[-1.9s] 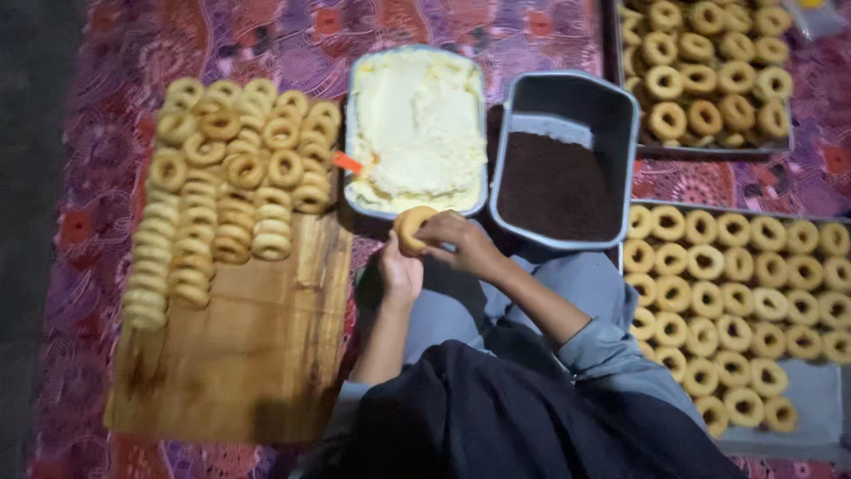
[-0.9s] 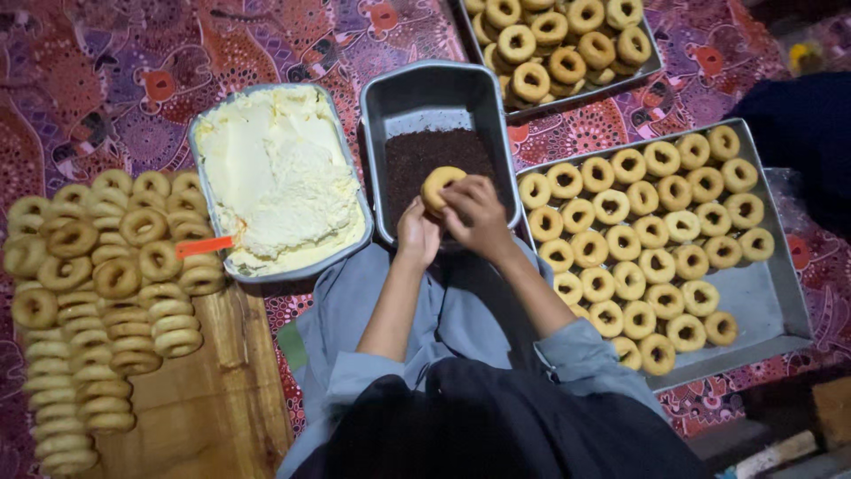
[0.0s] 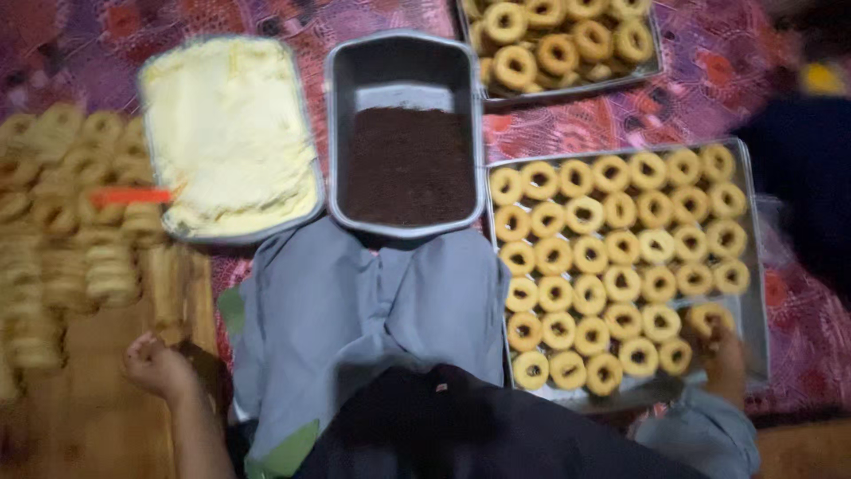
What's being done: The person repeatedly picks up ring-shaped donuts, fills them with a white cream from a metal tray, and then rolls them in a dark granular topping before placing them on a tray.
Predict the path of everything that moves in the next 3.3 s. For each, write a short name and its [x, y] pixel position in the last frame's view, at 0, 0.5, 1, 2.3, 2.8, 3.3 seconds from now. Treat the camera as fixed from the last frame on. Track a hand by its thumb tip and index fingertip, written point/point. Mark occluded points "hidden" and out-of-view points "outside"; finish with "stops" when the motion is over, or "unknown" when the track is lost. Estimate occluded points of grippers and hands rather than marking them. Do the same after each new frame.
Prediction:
golden ring donut: [707, 323] [693, 318] [678, 312] stops
golden ring donut: hidden [110, 292] [168, 297] [233, 175] [238, 224] [440, 169]
golden ring donut: hidden [106, 275] [165, 308] [241, 227] [266, 233] [395, 167]
left hand: [158, 337]/[156, 331] [135, 302]/[95, 319] [195, 286]/[176, 287] [214, 230]/[230, 211] [244, 226]/[267, 208] [397, 173]/[392, 154]
right hand: [719, 300]/[711, 297] [673, 278]/[695, 271] [351, 251]/[354, 233] [241, 198]/[229, 189] [278, 225]/[264, 210] [457, 172]/[454, 163]

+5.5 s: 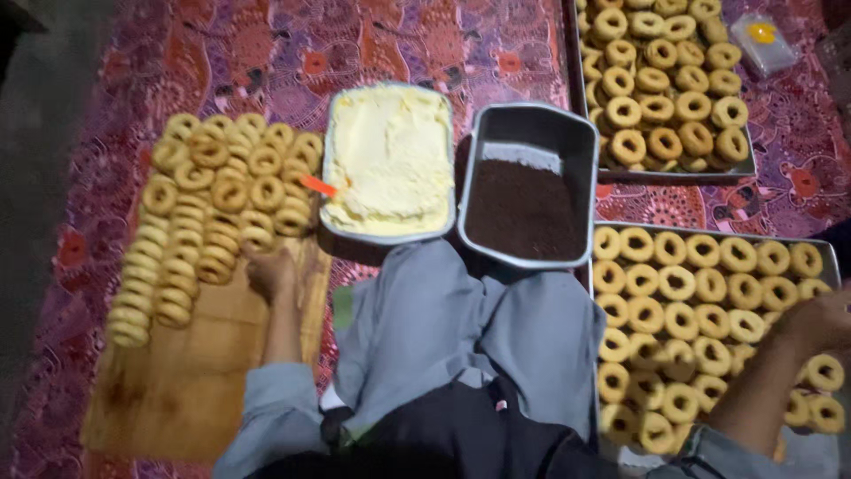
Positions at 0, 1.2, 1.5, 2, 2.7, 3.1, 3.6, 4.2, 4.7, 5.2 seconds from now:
golden ring donut: [257, 239] [385, 283] [367, 194] [379, 189] [455, 223] [532, 238] [512, 213] [809, 455] [792, 449] [784, 447]
golden ring donut: hidden [371, 293] [350, 265] [351, 252] [417, 254] [489, 226] [504, 229] [797, 464] hidden hidden
left hand: [284, 250]/[247, 244] [357, 281]/[361, 280] [325, 255]/[348, 253] [323, 248]/[342, 237] [395, 245]/[415, 240] [486, 230]/[487, 223] [493, 219]/[505, 210] [456, 254]/[453, 233] [324, 300]/[320, 292] [246, 234]/[211, 230]
right hand: [809, 266]/outside [385, 302]/[388, 281] [366, 216]/[363, 210] [369, 215]/[364, 206] [454, 234]/[458, 228] [550, 240]/[545, 232] [526, 221]/[547, 204] [806, 448]/[812, 452] [772, 439]/[790, 453] [718, 368]/[765, 369]

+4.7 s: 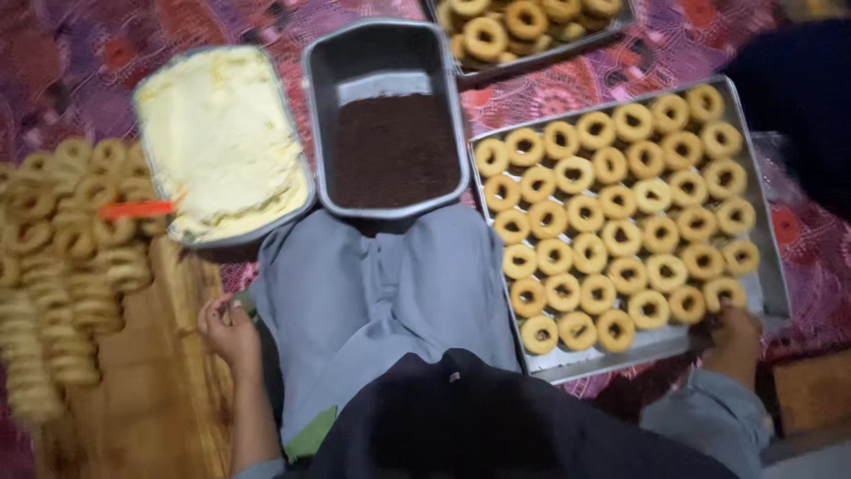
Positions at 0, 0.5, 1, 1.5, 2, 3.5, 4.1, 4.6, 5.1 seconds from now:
golden ring donut: [725, 294] [719, 295] [713, 295] stops
golden ring donut: hidden [133, 261] [222, 273] [250, 245] [207, 210] [367, 143] [590, 206] [784, 301] [755, 286]
golden ring donut: hidden hidden [200, 291] [226, 267] [231, 251] [364, 158] [577, 217] [768, 308] hidden
left hand: [235, 301]/[228, 295] [139, 258]/[100, 266] [191, 299]/[188, 282] [204, 267]/[219, 253] [202, 258]/[220, 237] [346, 156]/[361, 148] [356, 186]/[329, 152] [236, 282]/[216, 272] [202, 333]/[175, 334]
right hand: [705, 291]/[723, 298] [635, 246]/[676, 236] [316, 239]/[317, 214] [235, 256]/[232, 236] [207, 225]/[192, 219] [380, 159]/[383, 141] [594, 218]/[592, 211] [788, 293]/[798, 290] [757, 280]/[771, 282]

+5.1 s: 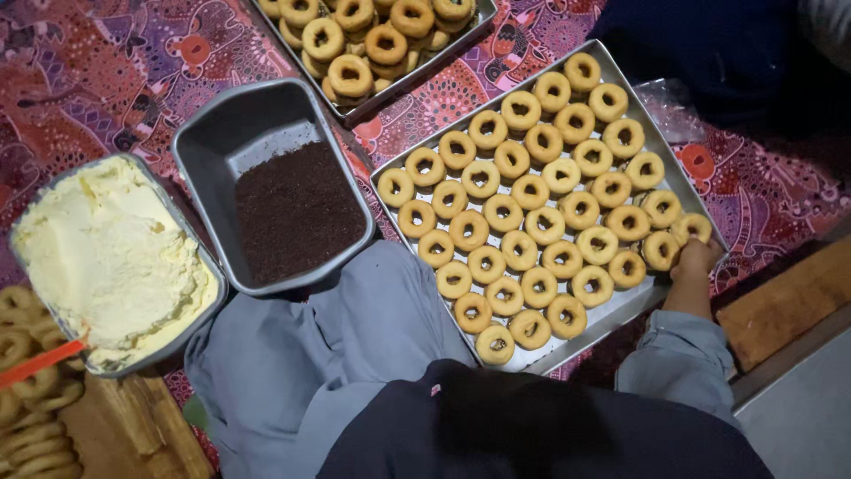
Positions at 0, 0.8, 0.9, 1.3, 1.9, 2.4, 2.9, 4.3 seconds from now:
orange-handled spatula: [43, 361] [43, 361] [43, 361] [43, 361] [43, 361] [43, 361] [43, 361] [82, 242]
golden ring donut: [691, 230] [637, 266] stops
golden ring donut: hidden hidden hidden hidden [65, 478] [185, 381] [253, 366] [223, 335]
golden ring donut: hidden hidden hidden hidden hidden [195, 394] [257, 385] [243, 338]
left hand: [163, 440]/[134, 451] outside outside outside [59, 473]/outside [187, 376]/[177, 372] [235, 364]/[238, 355] [206, 336]/[225, 321]
right hand: [693, 224]/[706, 222] [309, 261]/[301, 248] [255, 317]/[244, 307] [232, 356]/[222, 344] [170, 354]/[149, 345] [206, 380]/[191, 353] [251, 365]/[249, 343] [95, 227]/[97, 222]

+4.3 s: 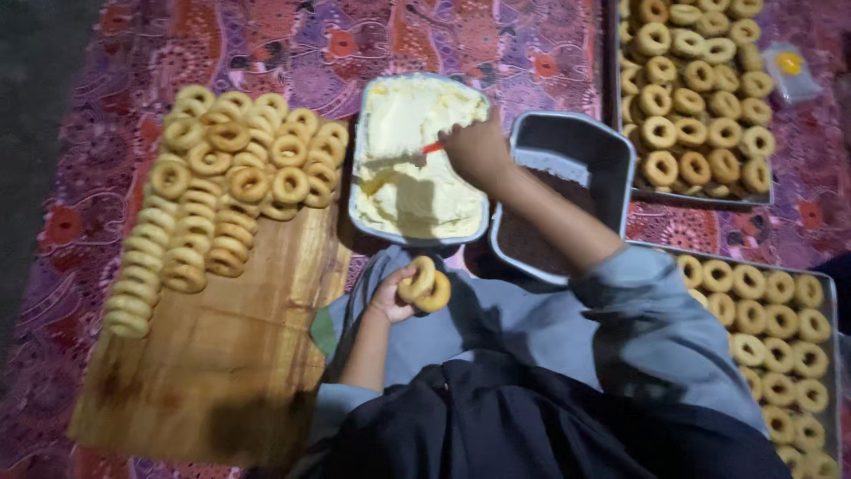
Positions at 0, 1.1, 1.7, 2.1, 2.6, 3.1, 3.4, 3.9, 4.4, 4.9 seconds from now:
orange-handled spatula: [433, 148] [483, 233] [455, 222] [451, 222] [439, 210] [399, 185] [372, 169] stops
golden ring donut: [418, 278] [409, 282] [409, 279] [413, 278] [432, 295] [377, 308] [368, 263] [451, 284] [442, 229] [434, 179]
golden ring donut: [431, 291] [424, 296] [424, 293] [428, 293] [447, 309] [386, 318] [372, 274] [402, 266] [415, 261] [394, 249]
left hand: [409, 269]/[424, 268] [403, 272]/[419, 253] [403, 268]/[418, 251] [406, 272]/[421, 252] [426, 285]/[441, 281] [366, 301]/[379, 292] [343, 256]/[358, 248] [379, 260]/[395, 255] [391, 257]/[405, 246] [375, 250]/[387, 236]
right hand: [457, 147]/[453, 143] [493, 242]/[486, 235] [464, 243]/[451, 219] [465, 240]/[453, 218] [443, 235]/[432, 209] [350, 156]/[342, 121] [347, 218]/[349, 178] [445, 302]/[444, 239] [472, 295]/[450, 264] [422, 213]/[415, 202]

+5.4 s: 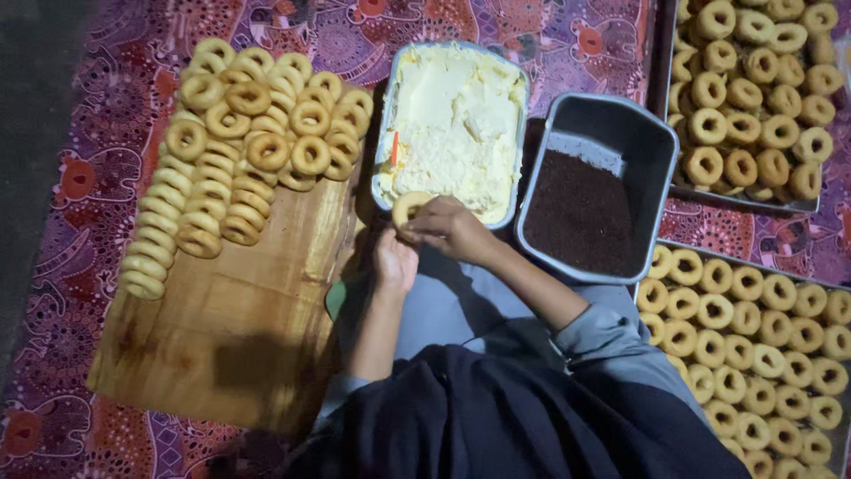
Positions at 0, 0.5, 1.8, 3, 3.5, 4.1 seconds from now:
golden ring donut: [414, 212] [464, 206] [588, 218] [658, 255] [666, 278] [666, 278]
golden ring donut: [407, 230] [428, 226] [589, 225] hidden hidden hidden
browned ring donut: hidden hidden hidden [238, 136] [439, 208] [397, 195]
left hand: [392, 222]/[403, 207] [413, 232]/[423, 216] [572, 214]/[583, 214] [249, 137]/[210, 154] [396, 235]/[383, 228] [359, 214]/[385, 208]
right hand: [429, 213]/[426, 202] [461, 233]/[459, 217] [620, 222]/[630, 210] [658, 253]/[679, 245] [427, 227]/[434, 210] [412, 215]/[403, 201]

